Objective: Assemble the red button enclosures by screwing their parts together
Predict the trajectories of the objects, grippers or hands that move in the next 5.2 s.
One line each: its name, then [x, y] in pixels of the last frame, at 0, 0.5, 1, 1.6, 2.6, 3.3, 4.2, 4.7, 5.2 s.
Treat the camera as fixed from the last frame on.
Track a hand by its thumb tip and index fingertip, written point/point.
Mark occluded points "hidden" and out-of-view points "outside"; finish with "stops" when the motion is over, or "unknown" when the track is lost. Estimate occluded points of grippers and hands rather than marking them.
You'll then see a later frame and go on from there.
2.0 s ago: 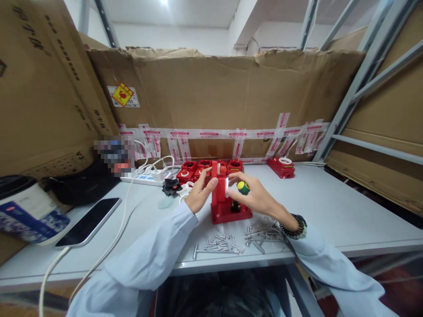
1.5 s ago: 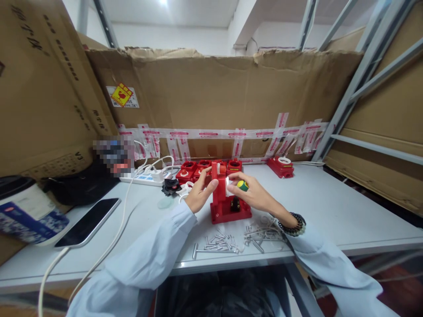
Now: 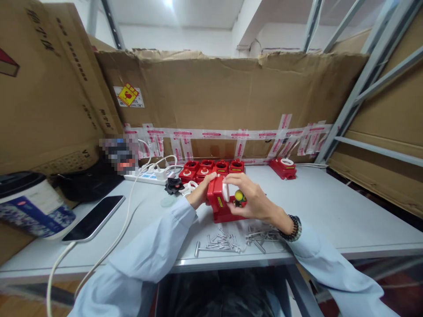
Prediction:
green and yellow screwdriver: [240, 197] [244, 190] [235, 186] [219, 186] [253, 198] hidden hidden [287, 191] [238, 194]
red enclosure cover: [217, 195] [220, 191] [191, 165] [188, 161] [232, 202] [253, 168] [249, 166] stops
red enclosure base: [233, 216] [233, 216] [233, 216] [233, 216] [233, 213] [254, 178] [250, 176] stops
red button enclosure with white ring: [283, 167] [283, 167] [283, 167] [283, 167] [283, 167] [283, 167] [283, 169] [267, 190] [218, 199]
white plastic ring: [225, 191] [229, 188] [222, 186] [171, 204] stops
left hand: [215, 171]/[222, 182] [218, 177]/[217, 167] [188, 157]/[191, 152] [190, 163]/[174, 158] [229, 218]/[226, 190] [224, 213]/[226, 191] [222, 213]/[225, 192] [222, 213]/[226, 193] [221, 215]/[223, 183]
right hand: [231, 204]/[223, 182] [231, 201]/[226, 178] [223, 196]/[221, 178] [208, 192]/[213, 181] [247, 215]/[238, 191] [252, 174]/[262, 167] [282, 175]/[294, 169] [278, 200]/[277, 186] [232, 209]/[224, 184]

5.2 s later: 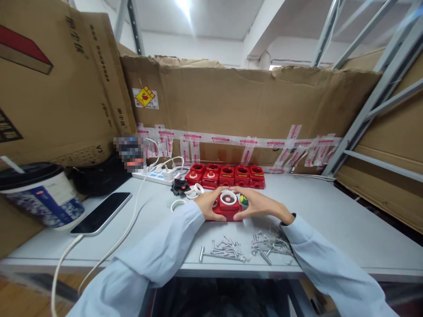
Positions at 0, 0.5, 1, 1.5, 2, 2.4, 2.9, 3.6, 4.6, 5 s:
green and yellow screwdriver: [243, 201] [255, 199] [256, 197] [240, 209] [247, 209] [292, 228] [257, 202] [254, 203] [247, 204] [246, 205]
red button enclosure with white ring: [227, 204] [227, 197] [229, 198] [218, 182] [218, 183] [226, 197] [224, 208] stops
small metal hammer on cord: hidden [233, 214] [237, 214] [216, 215] [226, 218] [277, 236] hidden hidden hidden hidden
left hand: [225, 221]/[229, 188] [227, 211]/[229, 186] [230, 214]/[231, 186] [219, 193]/[216, 171] [220, 195]/[217, 172] [226, 211]/[227, 186] [221, 208]/[223, 187] [182, 207]/[183, 208] [215, 258]/[211, 252] [218, 251]/[214, 246]
right hand: [237, 215]/[230, 190] [247, 207]/[246, 212] [251, 206]/[251, 207] [236, 213]/[234, 214] [248, 214]/[246, 213] [287, 233]/[282, 230] [246, 204]/[243, 203] [245, 206]/[241, 204] [239, 219]/[234, 188] [238, 219]/[232, 191]

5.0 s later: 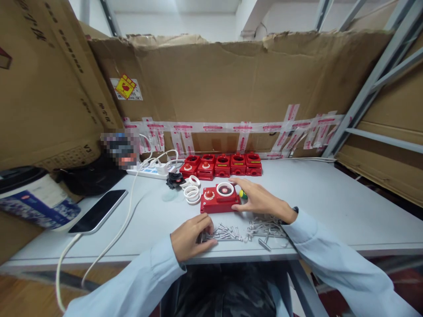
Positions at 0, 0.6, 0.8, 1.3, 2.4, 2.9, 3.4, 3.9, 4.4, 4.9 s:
green and yellow screwdriver: [242, 194] [256, 235] [255, 238] [259, 237] [250, 177] [251, 179] [242, 173] [245, 173] stops
left hand: [215, 240]/[211, 235] [223, 242]/[223, 243] [224, 242]/[224, 245] [225, 243]/[224, 244] [228, 209]/[232, 184] stops
right hand: [234, 207]/[227, 180] [248, 241]/[247, 236] [249, 239]/[249, 242] [258, 240]/[256, 240] [251, 149]/[257, 164] [251, 150]/[256, 164] [232, 160]/[246, 169] [238, 171]/[241, 166] [233, 163]/[250, 166] [238, 165]/[245, 164]

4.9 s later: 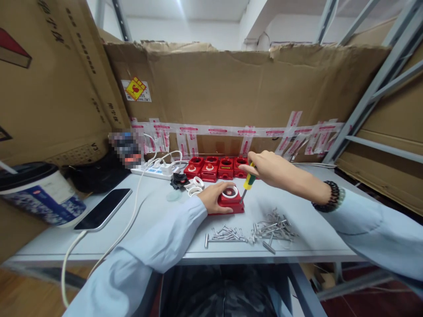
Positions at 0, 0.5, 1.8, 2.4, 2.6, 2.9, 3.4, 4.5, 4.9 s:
green and yellow screwdriver: [251, 178] [249, 180] [249, 177] [249, 176] [252, 176] [252, 175] [258, 171] [258, 206] [260, 211]
right hand: [244, 168]/[251, 168] [245, 177]/[242, 171] [242, 174]/[246, 166] [245, 176]/[245, 165] [248, 180]/[244, 166] [248, 179]/[247, 161] [255, 173]/[253, 154] [246, 199]/[243, 199] [246, 202]/[246, 202]

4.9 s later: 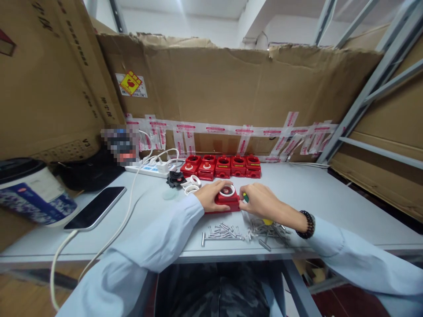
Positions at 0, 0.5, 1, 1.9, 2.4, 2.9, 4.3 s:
green and yellow screwdriver: [256, 209] [256, 164] [247, 165] [242, 165] stops
right hand: [242, 200]/[243, 200] [254, 148]/[250, 146] [247, 150]/[243, 149] [240, 150]/[240, 151] [234, 164]/[231, 158] [239, 163]/[237, 159] [236, 163]/[234, 156]

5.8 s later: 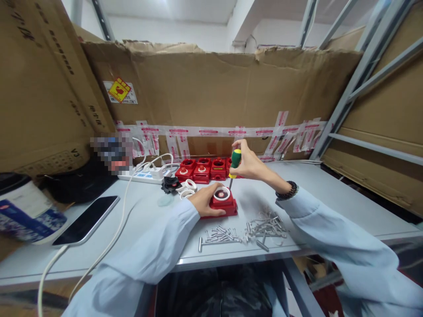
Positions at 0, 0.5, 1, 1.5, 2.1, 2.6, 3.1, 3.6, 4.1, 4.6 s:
green and yellow screwdriver: [235, 165] [235, 163] [237, 163] [248, 161] [232, 182] [246, 171] [226, 164] [223, 167] [216, 167] [210, 170]
left hand: [224, 214]/[226, 190] [224, 213]/[226, 189] [223, 213]/[225, 190] [224, 213]/[226, 190] [228, 227]/[224, 222] [204, 216]/[209, 188] [220, 215]/[216, 187] [220, 215]/[215, 191] [220, 214]/[215, 195] [220, 214]/[214, 195]
right hand: [230, 169]/[233, 149] [231, 166]/[233, 153] [233, 165]/[234, 153] [240, 153]/[245, 148] [221, 175]/[227, 169] [239, 155]/[246, 156] [224, 147]/[227, 150] [218, 152]/[221, 155] [208, 157]/[212, 159] [208, 169]/[205, 164]

